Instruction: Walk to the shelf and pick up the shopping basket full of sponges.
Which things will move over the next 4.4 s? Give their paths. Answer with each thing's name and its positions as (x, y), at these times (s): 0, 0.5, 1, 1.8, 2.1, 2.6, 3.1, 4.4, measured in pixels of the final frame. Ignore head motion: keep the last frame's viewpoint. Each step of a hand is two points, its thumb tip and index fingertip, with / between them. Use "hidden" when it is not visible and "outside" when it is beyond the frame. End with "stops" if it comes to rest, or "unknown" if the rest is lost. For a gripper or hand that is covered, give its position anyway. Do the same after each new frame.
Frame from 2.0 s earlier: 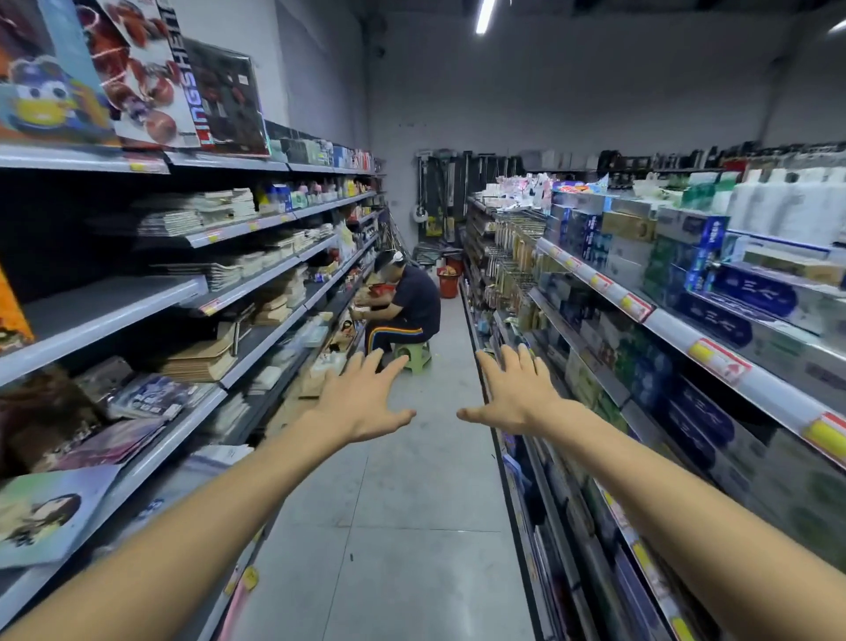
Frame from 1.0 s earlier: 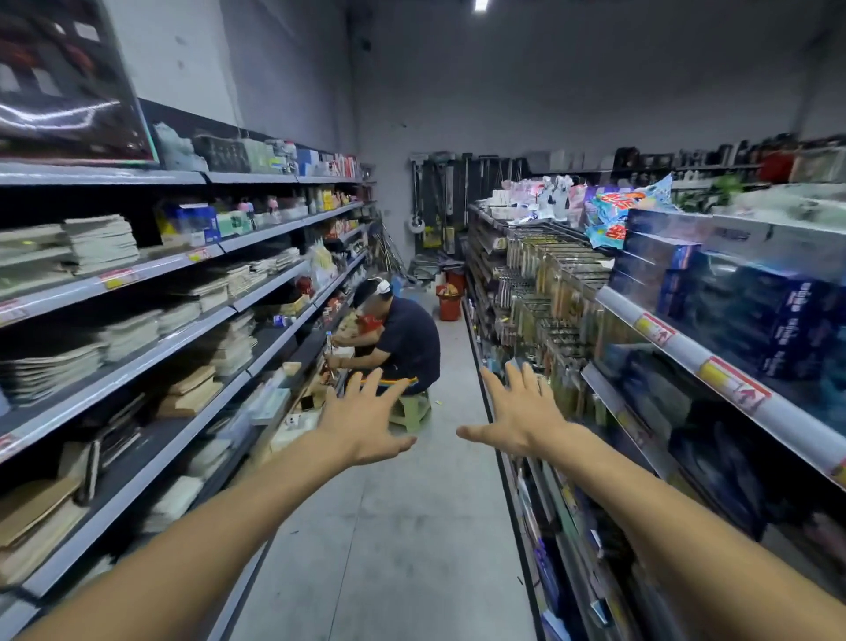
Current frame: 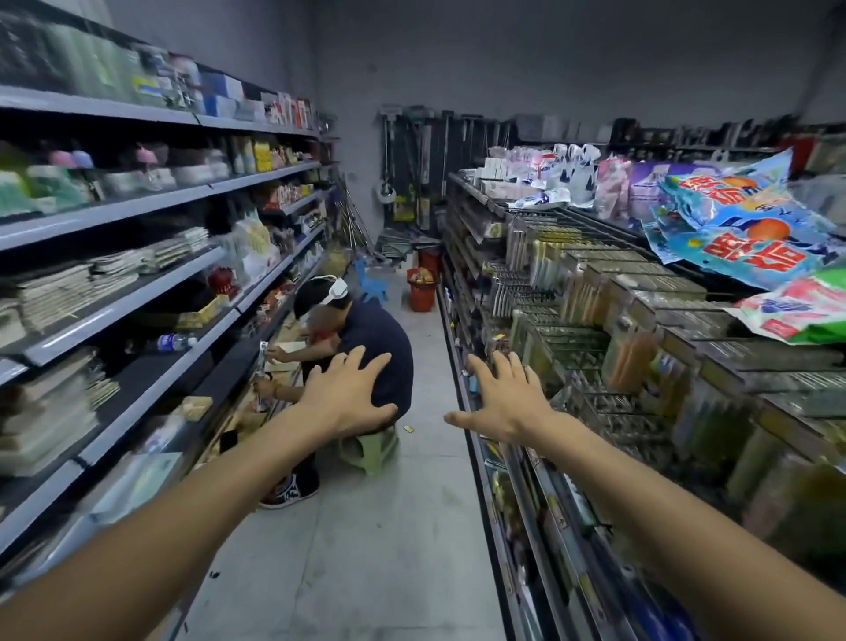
left hand: (396, 404)/(386, 350) (425, 312)/(418, 283) (421, 268)/(416, 248) (428, 223)/(423, 210) (427, 213)/(423, 202) (417, 212)/(413, 203) (408, 210)/(406, 203) (407, 214)/(412, 215)
right hand: (444, 411)/(473, 352) (455, 314)/(471, 288) (442, 273)/(453, 253) (436, 225)/(444, 211) (434, 215)/(442, 204) (423, 212)/(431, 205) (416, 208)/(423, 202) (415, 217)/(424, 216)

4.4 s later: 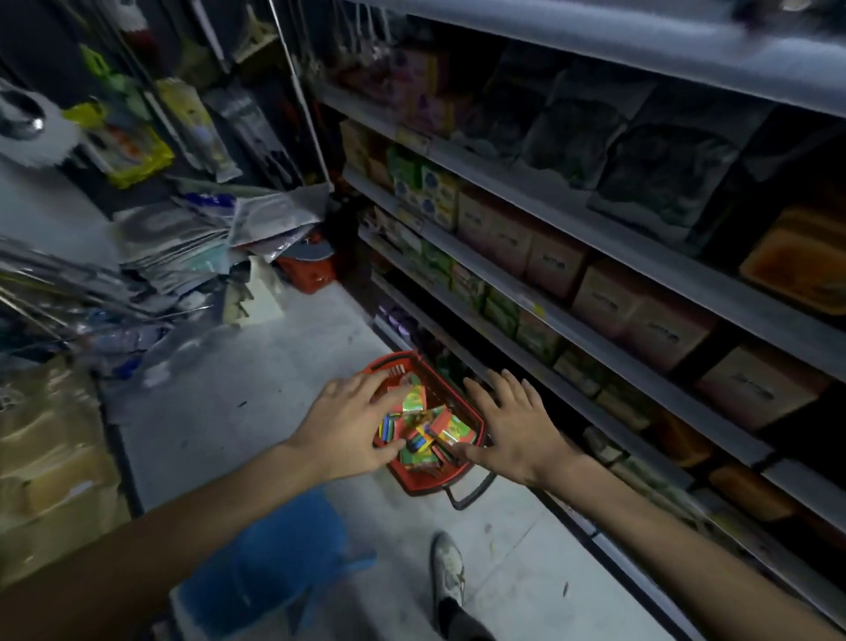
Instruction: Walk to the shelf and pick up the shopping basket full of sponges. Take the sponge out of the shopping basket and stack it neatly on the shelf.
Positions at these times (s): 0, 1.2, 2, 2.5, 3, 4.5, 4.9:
multicolor sponge pack: (412, 400) (412, 400) (412, 400) (406, 398) (406, 399) (415, 362) (399, 325)
multicolor sponge pack: hidden (434, 401) (434, 401) (417, 414) (425, 422) (415, 396) (390, 364)
left hand: (396, 452)/(395, 400) (351, 314)/(375, 310) (406, 396)/(421, 379) (394, 397)/(410, 377) (398, 392)/(407, 375) (400, 363)/(405, 354) (387, 325)/(388, 328)
right hand: (454, 440)/(470, 372) (389, 338)/(428, 338) (416, 406)/(439, 395) (411, 414)/(446, 411) (423, 436)/(458, 418) (415, 390)/(449, 388) (397, 348)/(411, 344)

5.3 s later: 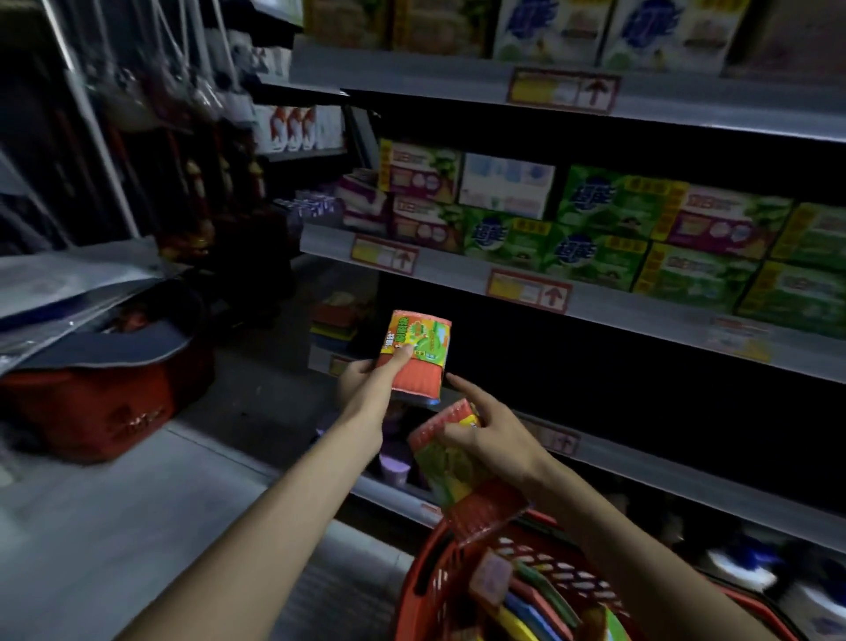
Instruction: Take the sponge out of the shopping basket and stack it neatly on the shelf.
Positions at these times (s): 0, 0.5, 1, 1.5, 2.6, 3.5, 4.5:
red shopping basket: (529, 588) (529, 588) (529, 588) (529, 588) (529, 588) outside (488, 597)
multicolor sponge pack: (415, 354) (387, 331) (379, 329) stops
multicolor sponge pack: (463, 473) (374, 424) (369, 405) (374, 410) (399, 427) outside (585, 575)
left hand: (414, 346)/(400, 362) (369, 327)/(366, 330) (347, 326)/(353, 330) (341, 323)/(355, 332) (353, 364)/(357, 365) (504, 631)/(515, 585) (391, 548)/(418, 503)
right hand: (437, 431)/(441, 371) (361, 393)/(377, 348) (356, 373)/(374, 352) (350, 375)/(376, 356) (370, 396)/(404, 342) outside (624, 533)/(603, 543)

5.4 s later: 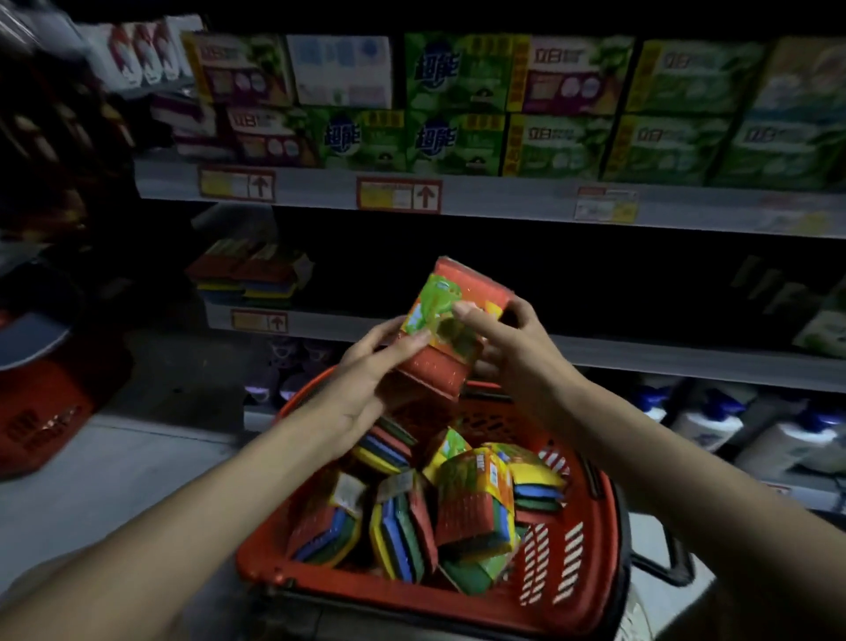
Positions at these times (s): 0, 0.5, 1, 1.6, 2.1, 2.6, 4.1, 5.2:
multicolor sponge pack: (451, 326) (445, 337) (441, 332) (363, 310) (333, 277) (320, 262) (324, 275) (322, 275)
left hand: (427, 336)/(424, 322) (430, 346)/(438, 353) (420, 336)/(424, 342) (336, 320)/(330, 323) (298, 290)/(292, 290) (283, 298)/(279, 276) (263, 298)/(263, 299) (263, 296)/(257, 293)
right hand: (452, 312)/(478, 295) (435, 320)/(455, 316) (430, 300)/(449, 305) (374, 331)/(383, 323) (335, 305)/(348, 299) (323, 289)/(344, 270) (330, 306)/(329, 308) (326, 306)/(325, 306)

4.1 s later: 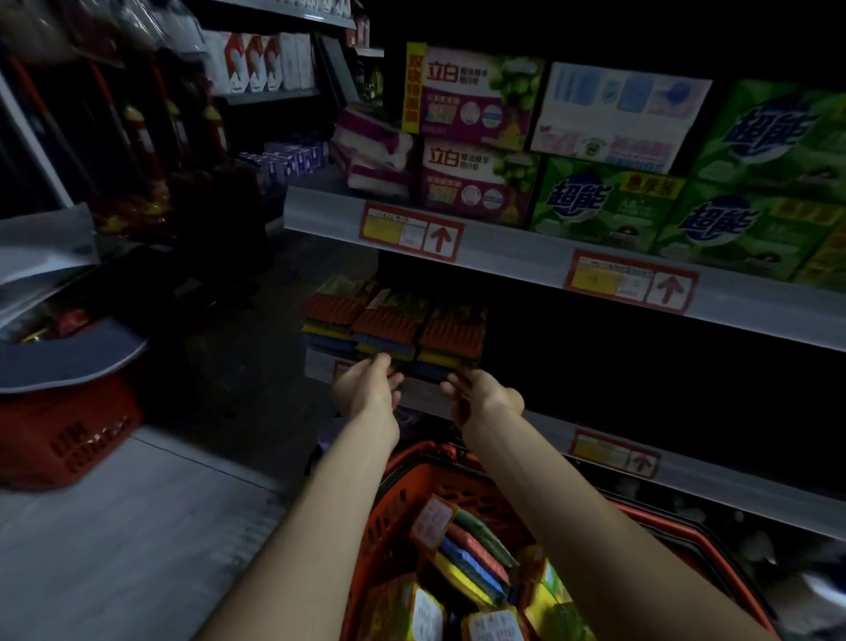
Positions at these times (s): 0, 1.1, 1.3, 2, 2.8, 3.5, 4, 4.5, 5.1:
multicolor sponge pack: (494, 626) (494, 626) (494, 626) (494, 626) (494, 626) outside (559, 510) (545, 429) (529, 403)
multicolor sponge pack: (568, 625) (568, 625) (568, 625) (568, 625) (568, 625) outside (673, 553) (663, 514) (606, 539)
left hand: (384, 360)/(382, 359) (384, 356)/(382, 356) (400, 364)/(403, 363) (517, 532)/(522, 533) outside/(510, 604) outside (668, 599)/(618, 563) (603, 462)/(575, 447) (578, 411)/(510, 414)
right hand: (462, 382)/(457, 383) (451, 379)/(453, 380) (455, 382)/(454, 388) (623, 590)/(625, 582) outside outside (791, 629)/(792, 557) (804, 497)/(766, 486) (682, 471)/(652, 457)

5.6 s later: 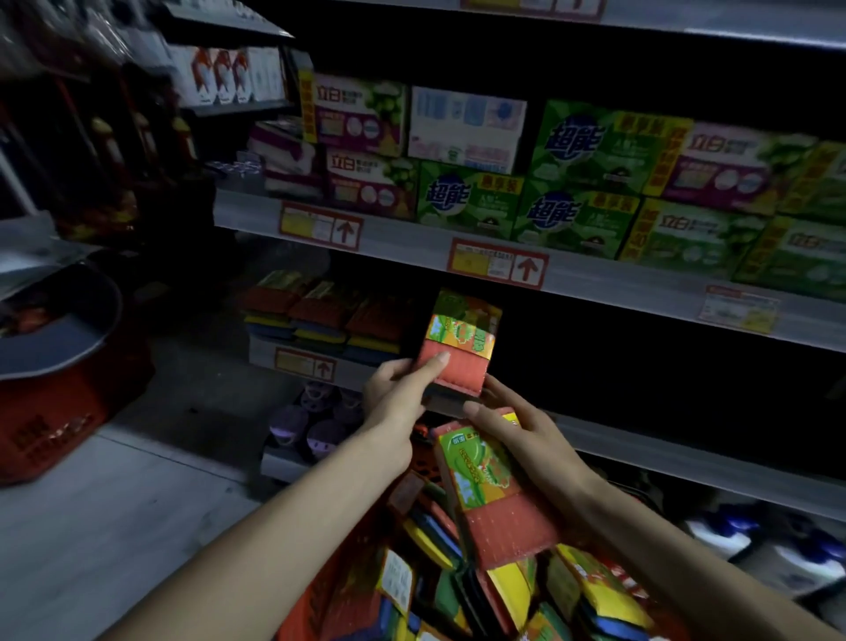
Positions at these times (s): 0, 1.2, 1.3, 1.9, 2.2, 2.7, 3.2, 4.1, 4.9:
multicolor sponge pack: (457, 344) (435, 336) stops
multicolor sponge pack: (492, 489) (452, 435) (451, 435) (466, 441) (502, 432) (552, 421) (577, 413) (554, 413) (519, 349)
left hand: (443, 352)/(426, 357) (413, 360)/(397, 360) (409, 361)/(399, 355) (394, 361)/(400, 355) (441, 366)/(447, 375) (558, 429)/(533, 378) (596, 459)/(531, 370) (564, 428)/(531, 407) (507, 365)/(481, 361)
right hand: (469, 406)/(474, 365) (432, 367)/(449, 366) (429, 368)/(444, 364) (444, 372)/(463, 349) (498, 358)/(496, 370) (544, 384)/(523, 392) (584, 378)/(542, 391) (552, 366)/(518, 394) (530, 376)/(536, 377)

